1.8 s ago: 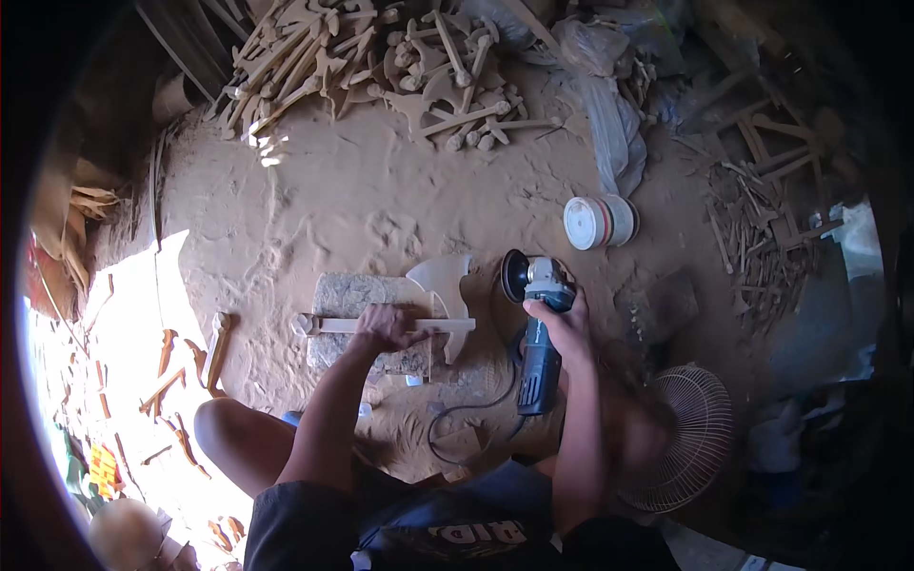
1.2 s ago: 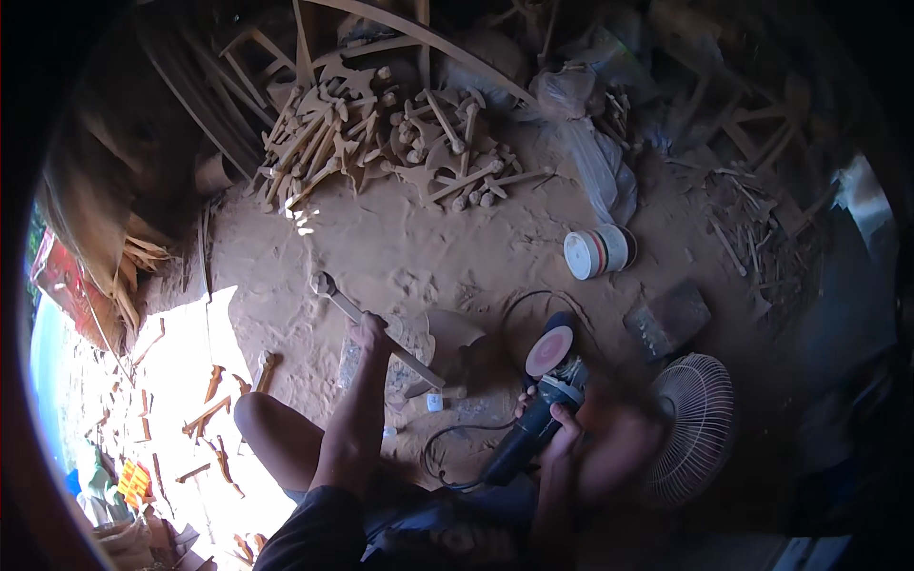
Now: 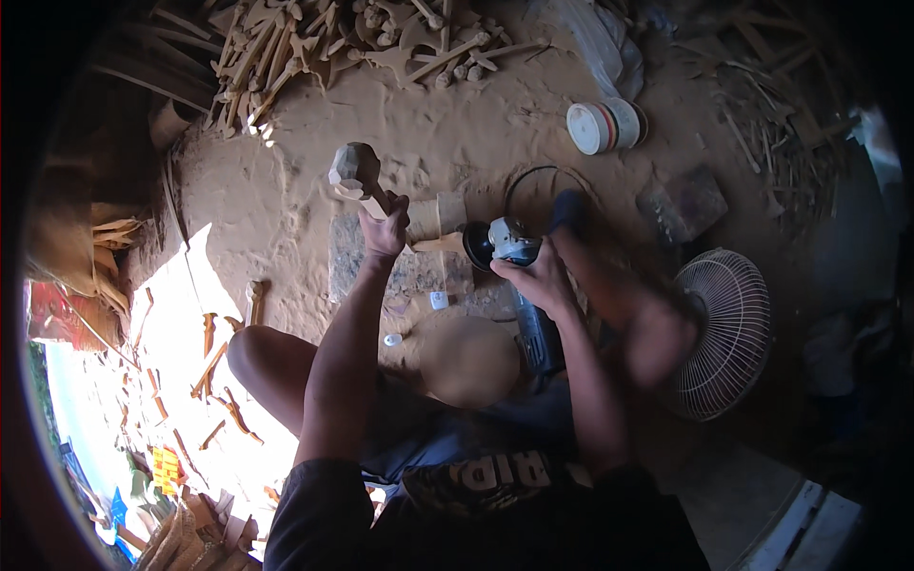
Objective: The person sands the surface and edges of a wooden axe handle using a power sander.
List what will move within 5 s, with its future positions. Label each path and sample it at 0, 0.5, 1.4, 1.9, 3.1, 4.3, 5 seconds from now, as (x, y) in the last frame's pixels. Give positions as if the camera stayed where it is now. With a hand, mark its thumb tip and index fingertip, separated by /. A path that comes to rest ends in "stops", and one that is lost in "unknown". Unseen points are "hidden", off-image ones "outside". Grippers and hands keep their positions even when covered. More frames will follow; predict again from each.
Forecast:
angle grinder sander: (523, 278) (515, 276) (519, 296) (512, 284) (497, 256) (497, 250) (510, 265)
wooden axe: (388, 217) (389, 216) (393, 219) (387, 218) (374, 258) (381, 251) (382, 251)
left hand: (404, 199)/(398, 216) (401, 198)/(398, 210) (394, 194)/(392, 201) (389, 189)/(383, 202) (344, 221)/(360, 242) (359, 216)/(368, 236) (359, 213)/(368, 234)
right hand: (497, 266)/(526, 244) (490, 266)/(517, 244) (510, 268)/(521, 261) (499, 270)/(508, 251) (472, 243)/(511, 218) (467, 229)/(514, 203) (492, 240)/(520, 231)

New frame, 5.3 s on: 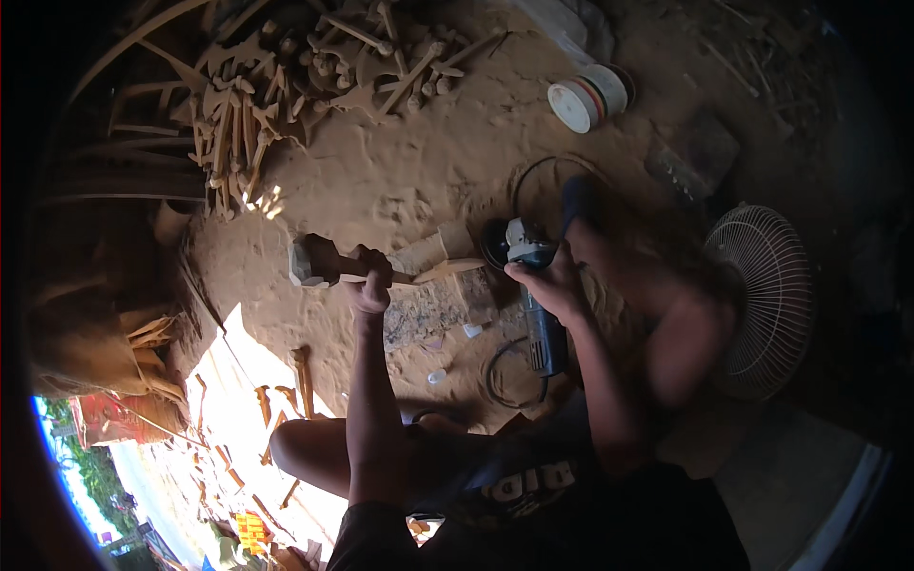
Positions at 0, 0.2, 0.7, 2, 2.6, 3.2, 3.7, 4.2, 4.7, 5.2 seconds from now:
angle grinder sander: (536, 283) (527, 288) (534, 296) (669, 216) (577, 185) (529, 200) (428, 302) (428, 308) (416, 297) (423, 303)
wooden axe: (378, 274) (377, 272) (379, 278) (219, 355) (279, 326) (342, 322) (371, 325) stops
left hand: (376, 257)/(374, 267) (378, 261)/(373, 268) (381, 262)/(376, 271) (169, 358)/(184, 369) (256, 283)/(250, 294) (307, 271)/(321, 278) (337, 278)/(353, 294) stops
right hand: (516, 271)/(542, 250) (502, 282)/(518, 258) (508, 289)/(519, 274) (733, 128)/(650, 132) (600, 123)/(567, 142) (502, 175)/(520, 151) (432, 319)/(417, 263) (429, 325)/(415, 276) (425, 311)/(409, 269) (428, 319)/(412, 274)

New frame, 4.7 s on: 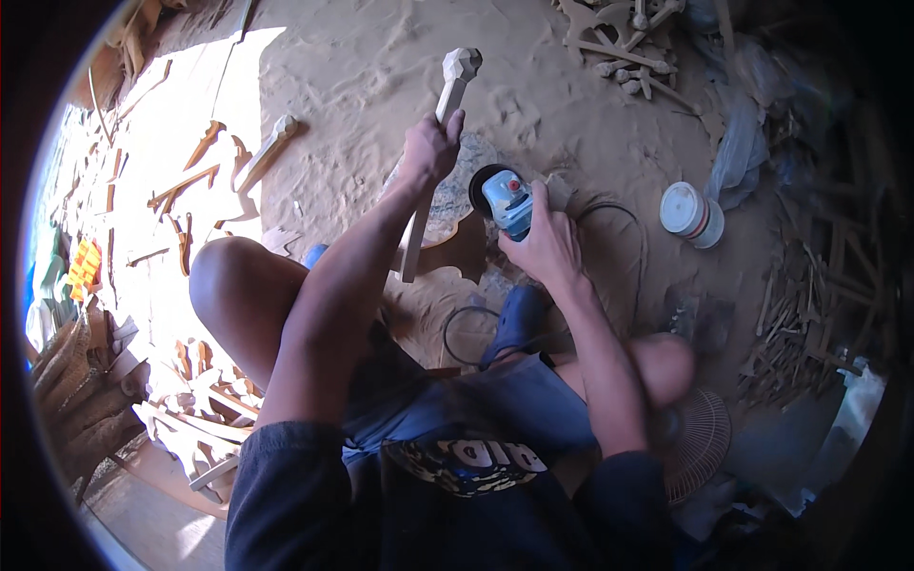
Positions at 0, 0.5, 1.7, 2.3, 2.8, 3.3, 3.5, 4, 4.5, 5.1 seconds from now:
angle grinder sander: (514, 217) (512, 226) (536, 231) (499, 246) (499, 243) (504, 220) (508, 227) (497, 245) (497, 220) (597, 233)
left hand: (463, 112)/(445, 132) (460, 111)/(442, 136) (428, 89)/(423, 119) (446, 87)/(434, 114) (444, 88)/(430, 112) (447, 86)/(433, 112) (445, 87)/(432, 111) (449, 84)/(433, 110) (440, 86)/(424, 113) (417, 143)/(416, 146)
right hand: (509, 235)/(537, 192) (501, 243)/(530, 196) (519, 242)/(561, 195) (488, 263)/(518, 219) (491, 258)/(520, 217) (501, 243)/(531, 185) (499, 248)/(534, 193) (488, 263)/(519, 210) (496, 239)/(525, 188) (575, 235)/(630, 213)

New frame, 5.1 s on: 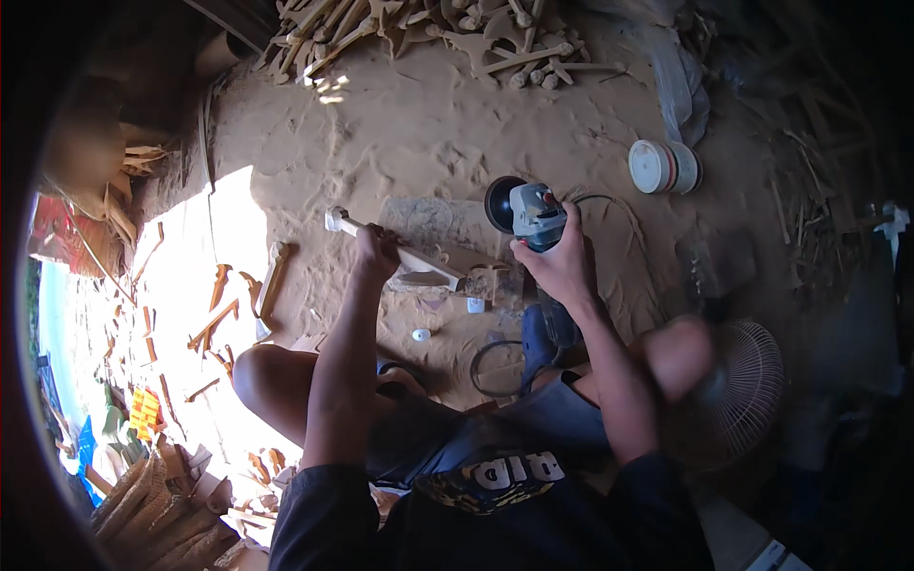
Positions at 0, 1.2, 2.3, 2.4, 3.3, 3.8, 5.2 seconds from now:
angle grinder sander: (541, 234) (548, 275) (527, 288) (524, 289) (522, 282) (527, 273) (648, 240)
wooden axe: (407, 257) (426, 284) (424, 282) (425, 281) (424, 280) (426, 281) (421, 267)
left hand: (381, 227)/(381, 230) (394, 246)/(401, 258) (392, 245)/(399, 257) (395, 245)/(401, 255) (392, 242)/(404, 257) (398, 242)/(408, 259) (404, 219)/(402, 225)
right hand: (520, 246)/(565, 201) (535, 283)/(571, 243) (513, 306)/(537, 255) (514, 308)/(536, 256) (509, 299)/(535, 248) (514, 283)/(548, 240) (630, 218)/(667, 189)

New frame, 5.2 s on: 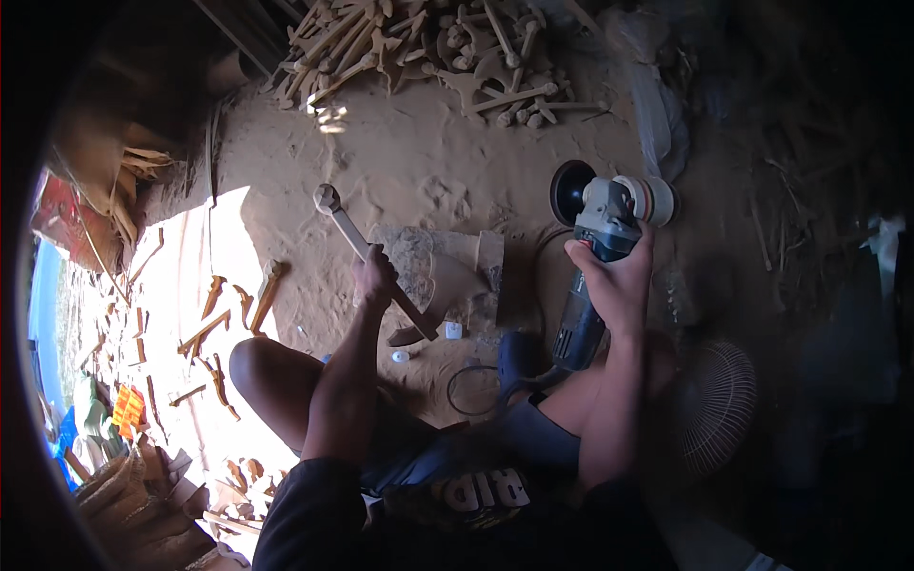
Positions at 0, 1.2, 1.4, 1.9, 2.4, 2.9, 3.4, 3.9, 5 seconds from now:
angle grinder sander: (597, 260) (580, 254) (592, 256) (617, 270) (639, 285) (659, 298) (643, 279) (654, 306) (614, 288)
wooden axe: (393, 290) (246, 546) (255, 524) (251, 538) stops
wooden axe: (208, 328) (208, 328) (208, 328) (208, 328) (208, 328) (198, 369) (278, 367) (276, 367) (316, 261)
left hand: (380, 246)/(379, 251) (268, 552)/(261, 550) (282, 516)/(279, 517) (259, 396)/(257, 394) (244, 341)/(248, 343) (169, 403)/(164, 400) (254, 367)/(237, 358) (254, 389)/(238, 377) (325, 266)/(330, 252)
right hand: (578, 240)/(616, 212) (572, 195)/(583, 171) (548, 195)/(562, 169) (566, 192)/(578, 171) (639, 231)/(643, 216) (689, 255)/(682, 240) (684, 239)/(660, 237) (698, 266)/(678, 259) (622, 263)/(609, 251)

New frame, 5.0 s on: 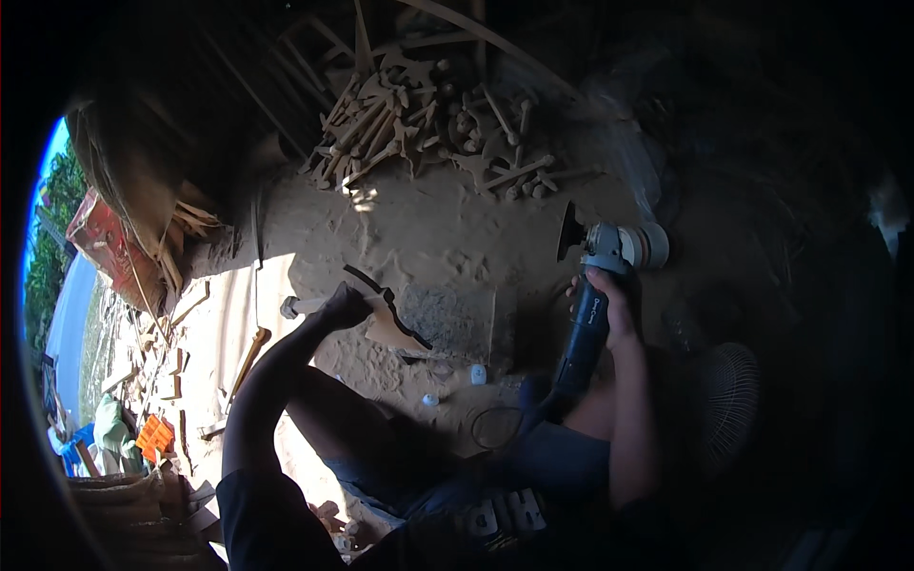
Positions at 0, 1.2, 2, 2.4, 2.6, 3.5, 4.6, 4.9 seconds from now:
angle grinder sander: (594, 293) (429, 325) (446, 316) (443, 316) (438, 322) (443, 319) (484, 309) (475, 318)
wooden axe: (364, 308) (384, 353) (395, 348) (395, 348) (390, 348) (392, 347) (374, 348) (376, 349)
left hand: (372, 309)/(377, 298) (410, 337)/(407, 334) (413, 337)/(407, 338) (411, 340)/(410, 340) (410, 337)/(409, 338) (411, 338)/(405, 339) (411, 334)/(414, 331) (412, 332)/(414, 328)
right hand: (594, 269)/(587, 267) (416, 337)/(432, 298) (427, 324)/(446, 291) (422, 323)/(443, 288) (417, 328)/(435, 295) (422, 326)/(441, 289) (465, 316)/(492, 274) (463, 330)/(483, 282)

